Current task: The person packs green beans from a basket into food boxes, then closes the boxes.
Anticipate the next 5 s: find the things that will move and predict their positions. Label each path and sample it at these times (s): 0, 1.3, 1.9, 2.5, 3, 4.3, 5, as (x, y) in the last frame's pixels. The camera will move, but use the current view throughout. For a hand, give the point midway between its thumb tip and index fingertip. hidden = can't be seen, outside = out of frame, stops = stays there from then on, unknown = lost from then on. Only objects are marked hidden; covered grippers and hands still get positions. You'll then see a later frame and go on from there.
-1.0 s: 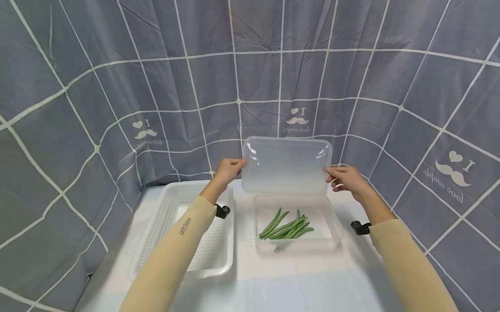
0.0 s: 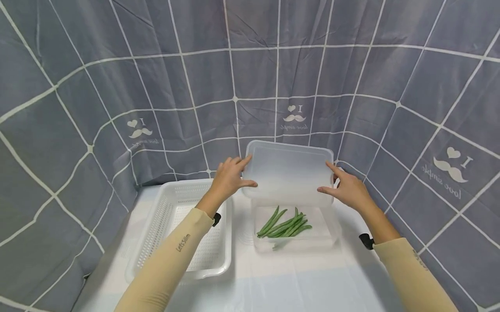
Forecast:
translucent plastic food box lid: (288, 172) (292, 209) stops
left hand: (253, 171) (256, 211) (257, 217) (259, 216) (264, 197) (271, 193) (278, 216)
right hand: (320, 175) (318, 207) (319, 210) (321, 210) (315, 193) (304, 192) (309, 211)

